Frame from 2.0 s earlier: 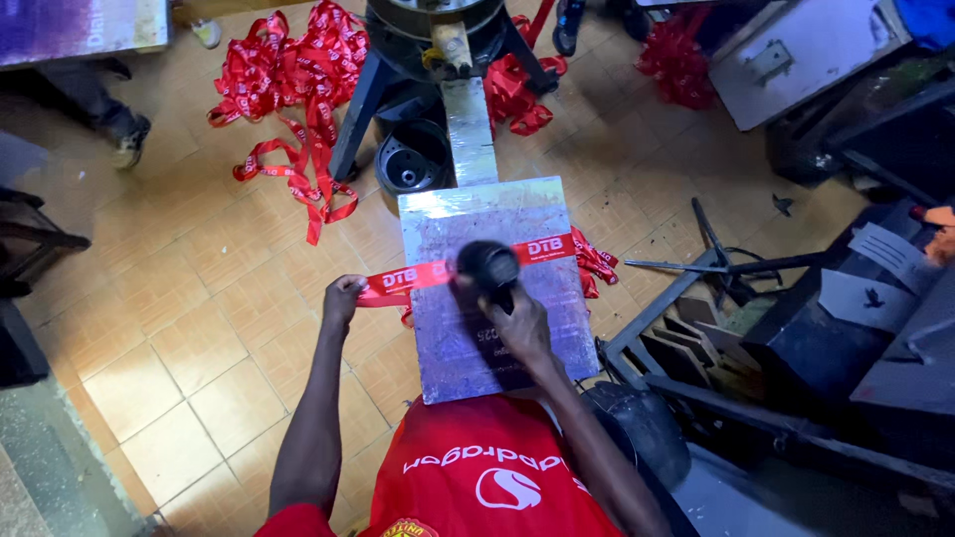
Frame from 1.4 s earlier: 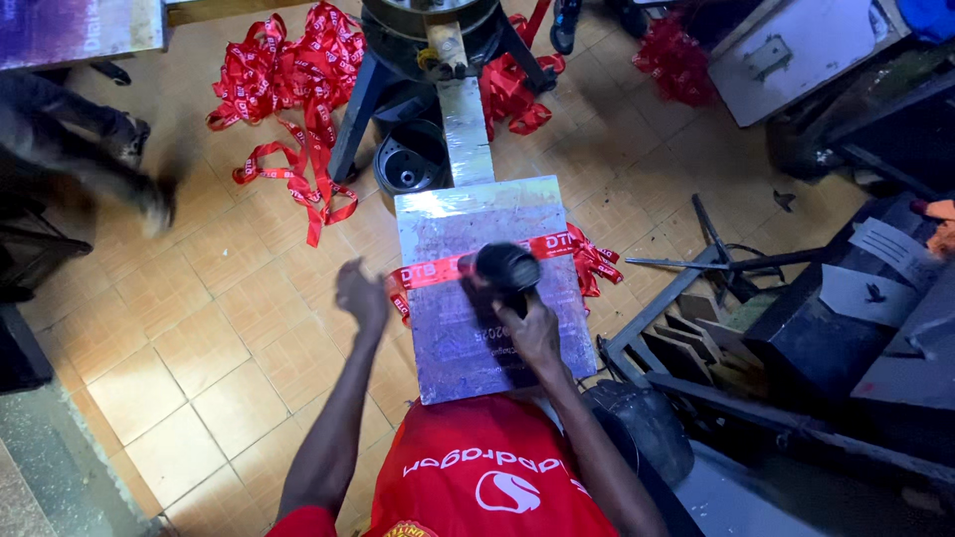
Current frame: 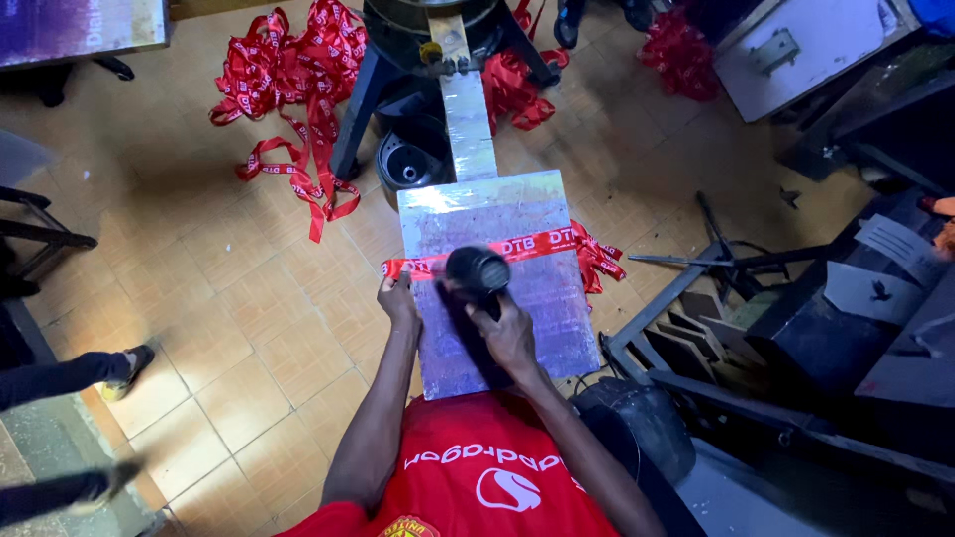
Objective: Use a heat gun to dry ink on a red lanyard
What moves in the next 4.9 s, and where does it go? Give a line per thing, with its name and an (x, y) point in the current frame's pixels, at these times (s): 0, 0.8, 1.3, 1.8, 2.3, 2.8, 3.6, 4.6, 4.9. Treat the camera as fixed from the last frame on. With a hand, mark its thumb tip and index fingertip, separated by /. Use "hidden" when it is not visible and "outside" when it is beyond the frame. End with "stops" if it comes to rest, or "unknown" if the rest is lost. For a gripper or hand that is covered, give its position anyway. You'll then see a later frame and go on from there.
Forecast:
black heat gun: (476, 276) (473, 279) (499, 272) (438, 270) (440, 267) (455, 263) (476, 257) (477, 273) (462, 267)
left hand: (410, 267)/(409, 273) (384, 274)/(383, 276) (385, 264)/(393, 267) (402, 274)/(401, 283) (402, 275)/(399, 280) (399, 274)/(396, 280) (397, 272)/(391, 276) (410, 273)/(402, 283) (410, 272)/(400, 284)
right hand: (472, 303)/(486, 299) (469, 304)/(485, 296) (489, 301)/(502, 296) (437, 298)/(457, 291) (439, 296)/(459, 293) (451, 291)/(470, 291) (472, 284)/(488, 287) (477, 300)/(496, 292) (464, 293)/(483, 290)

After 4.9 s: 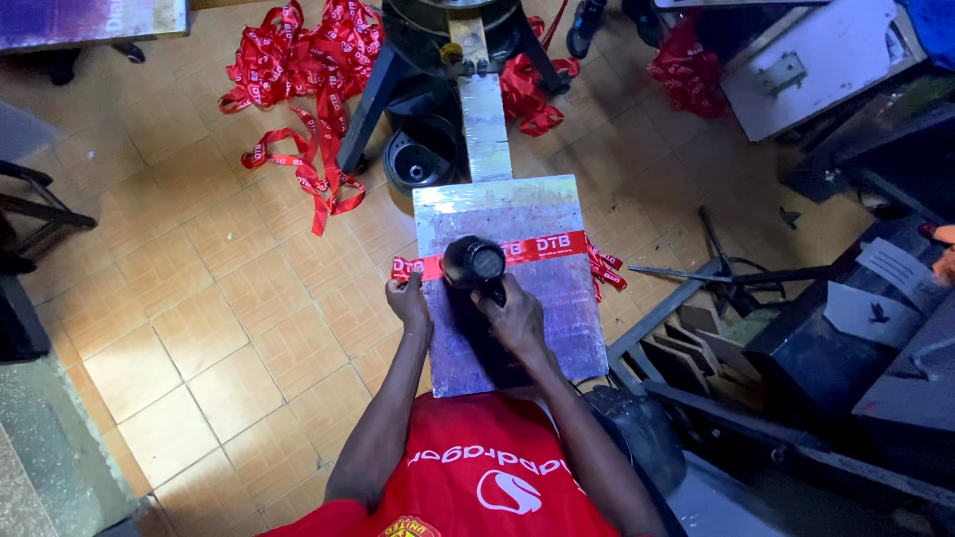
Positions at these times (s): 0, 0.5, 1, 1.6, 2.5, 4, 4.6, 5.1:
black heat gun: (475, 265) (543, 253) (566, 261) (547, 262) (518, 259) (548, 254) (459, 268) (616, 259)
left hand: (417, 268)/(407, 280) (507, 286)/(488, 253) (516, 297)/(495, 261) (507, 297)/(489, 262) (493, 298)/(483, 265) (493, 293)/(475, 268) (407, 275)/(427, 286) (412, 264)/(414, 269)
right hand: (476, 291)/(494, 289) (530, 278)/(545, 283) (554, 285)/(568, 284) (538, 290)/(553, 286) (513, 286)/(527, 281) (536, 281)/(552, 274) (457, 297)/(475, 293) (595, 285)/(608, 285)

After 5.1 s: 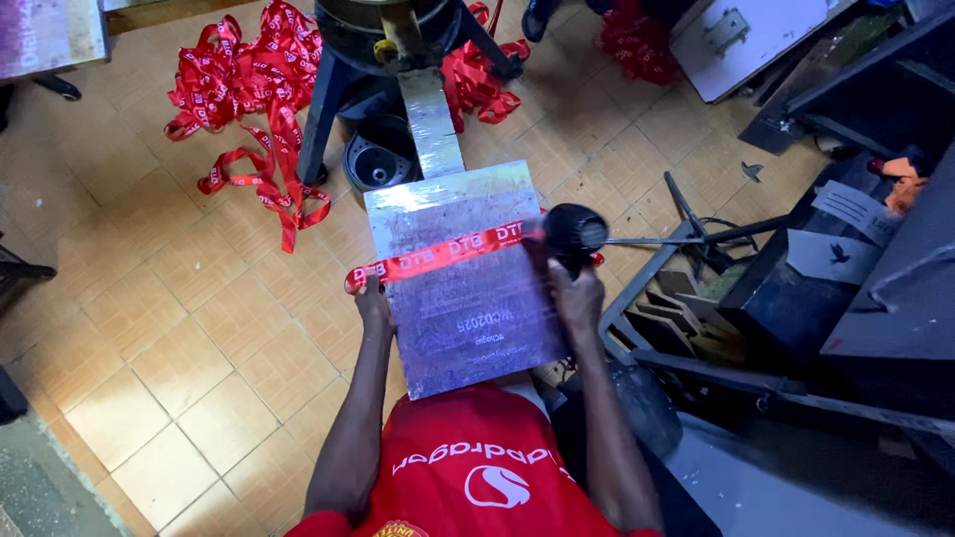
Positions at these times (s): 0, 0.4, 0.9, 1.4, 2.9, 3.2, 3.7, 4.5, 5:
black heat gun: (573, 236) (526, 242) (395, 275) (523, 246) (406, 265) (421, 258) (429, 261) (475, 246) (505, 235)
left hand: (377, 268)/(380, 272) (369, 274)/(376, 278) (308, 280)/(306, 294) (328, 261)/(343, 267) (370, 278)/(373, 281) (367, 277)/(372, 281) (363, 280)/(365, 287) (347, 280)/(350, 287) (344, 282)/(344, 290)
right hand: (556, 263)/(570, 262) (512, 272)/(533, 256) (400, 307)/(421, 296) (513, 275)/(529, 265) (408, 295)/(426, 288) (420, 286)/(440, 283) (430, 288)/(451, 283) (469, 275)/(484, 269) (494, 261)/(509, 260)

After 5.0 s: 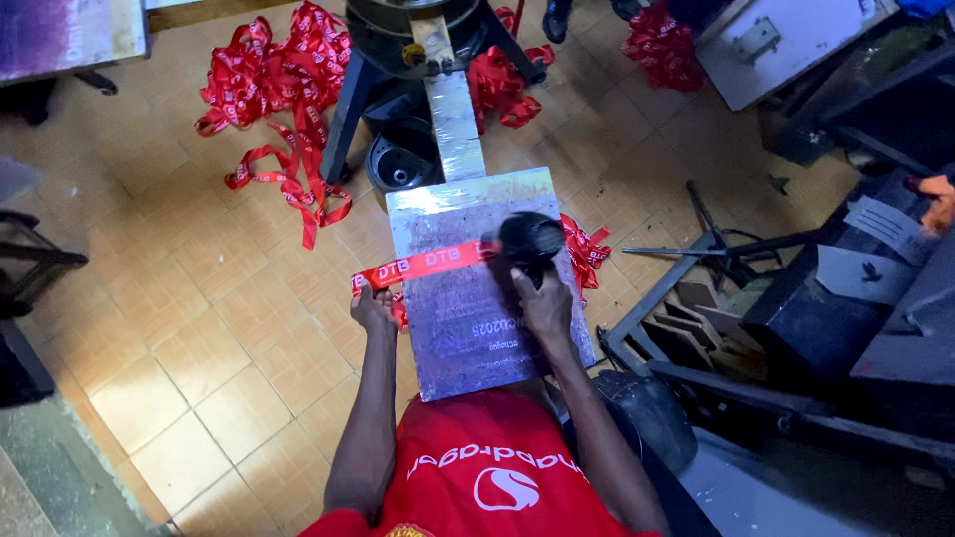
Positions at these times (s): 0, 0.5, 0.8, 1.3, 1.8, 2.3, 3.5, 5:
black heat gun: (530, 242) (534, 256) (555, 247) (518, 249) (428, 258) (424, 248) (487, 263) (490, 262)
left hand: (365, 280)/(365, 288) (360, 280)/(361, 286) (360, 279)/(361, 287) (387, 270)/(395, 272) (382, 271)/(382, 279) (383, 273)/(381, 279) (373, 278)/(371, 287) (448, 296)/(423, 269)
right hand: (517, 267)/(532, 267) (529, 281)/(547, 276) (547, 275)/(562, 275) (505, 271)/(522, 265) (425, 288)/(444, 284) (421, 277)/(442, 276) (484, 289)/(504, 283) (486, 289)/(502, 282)

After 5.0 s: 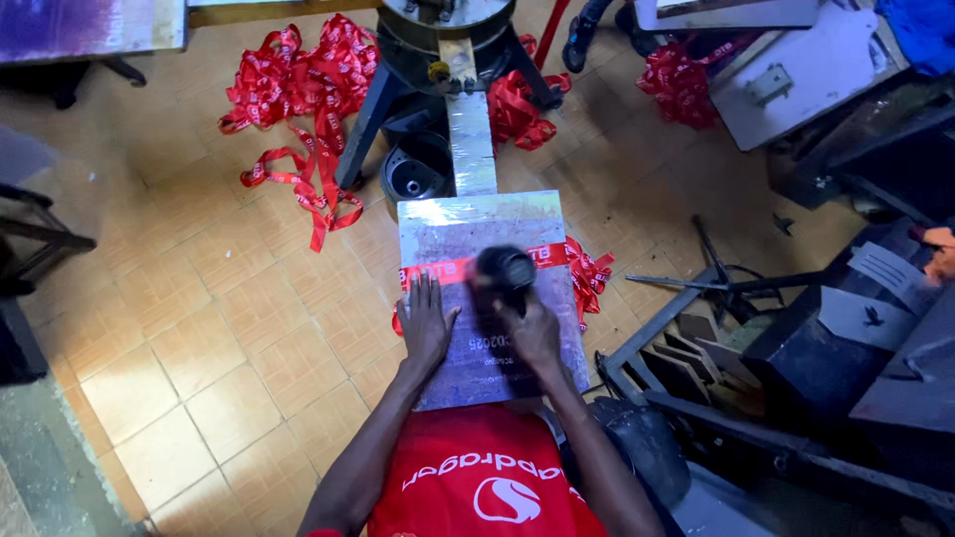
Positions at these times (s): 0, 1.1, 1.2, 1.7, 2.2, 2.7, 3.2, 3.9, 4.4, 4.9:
black heat gun: (504, 274) (470, 258) (464, 264) (503, 273) (520, 273) (559, 268) (582, 266) (551, 263) (478, 271) (413, 278)
red lanyard with white DTB print: (469, 268) (490, 264) (492, 264) (471, 268) (478, 267) (482, 264) (480, 266) (472, 268) stops
left hand: (459, 307)/(436, 278) (451, 298)/(403, 274) (449, 300)/(403, 274) (449, 299)/(428, 275) (449, 300)/(426, 275) (488, 293)/(482, 271) (518, 301)/(500, 269) (430, 297)/(404, 280) (389, 279)/(397, 291) (383, 279)/(394, 281)
right hand: (499, 301)/(515, 296) (464, 287)/(481, 282) (462, 295)/(481, 290) (498, 299)/(515, 294) (512, 301)/(528, 298) (544, 295)/(558, 291) (567, 291)/(580, 290) (538, 289)/(555, 285) (473, 298)/(489, 296) (422, 308)/(437, 298)

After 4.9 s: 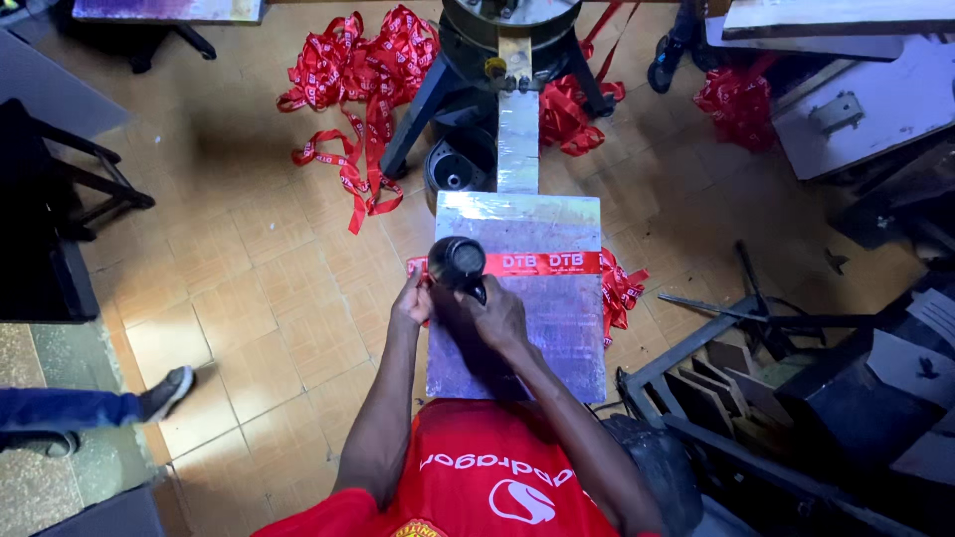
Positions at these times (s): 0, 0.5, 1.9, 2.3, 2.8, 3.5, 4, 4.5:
black heat gun: (457, 265) (476, 267) (516, 261) (519, 258) (511, 260) (523, 269) (526, 265) (510, 266)
left hand: (422, 264)/(432, 268) (425, 265)/(426, 267) (435, 258)/(439, 260) (441, 265)/(438, 268) stops
right hand: (461, 295)/(477, 288) (473, 296)/(490, 293) (506, 285)/(524, 286) (510, 285)/(527, 287) (504, 284)/(520, 287) (514, 293)/(533, 299) (517, 289)/(533, 293) (503, 291)/(520, 293)

